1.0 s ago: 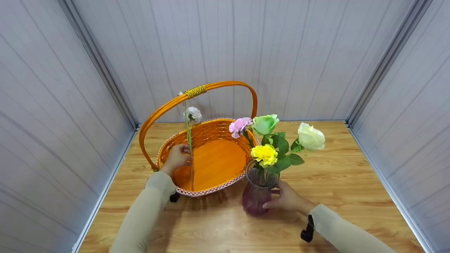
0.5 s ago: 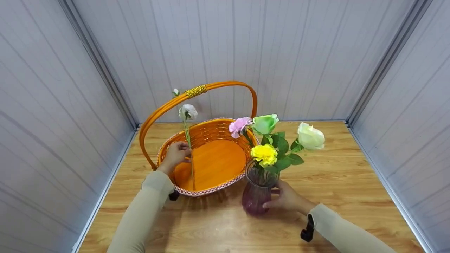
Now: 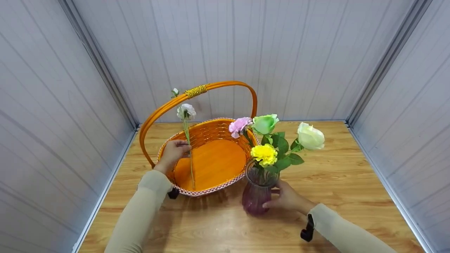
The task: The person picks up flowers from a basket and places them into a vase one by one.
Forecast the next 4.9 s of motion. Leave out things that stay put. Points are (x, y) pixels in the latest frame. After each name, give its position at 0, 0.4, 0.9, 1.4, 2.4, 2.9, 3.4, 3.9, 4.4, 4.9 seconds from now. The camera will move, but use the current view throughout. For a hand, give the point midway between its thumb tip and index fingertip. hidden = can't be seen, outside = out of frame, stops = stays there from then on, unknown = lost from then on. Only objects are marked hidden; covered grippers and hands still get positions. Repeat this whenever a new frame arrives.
white flower with bud on a long stem: (187, 132) (188, 129) (194, 129) (202, 131) (212, 139) (213, 145) (215, 149) (214, 154) (203, 155) (183, 142)
left hand: (189, 143) (190, 141) (198, 140) (204, 142) (220, 154) (226, 160) (231, 163) (239, 169) (233, 167) (214, 152)

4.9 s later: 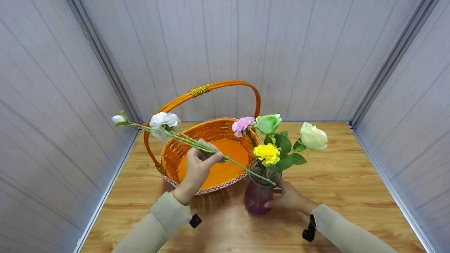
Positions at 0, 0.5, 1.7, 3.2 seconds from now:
white flower with bud on a long stem: (186, 141) (192, 129) (240, 129) (248, 144)
left hand: (217, 151) (222, 146) (249, 161) (225, 155)

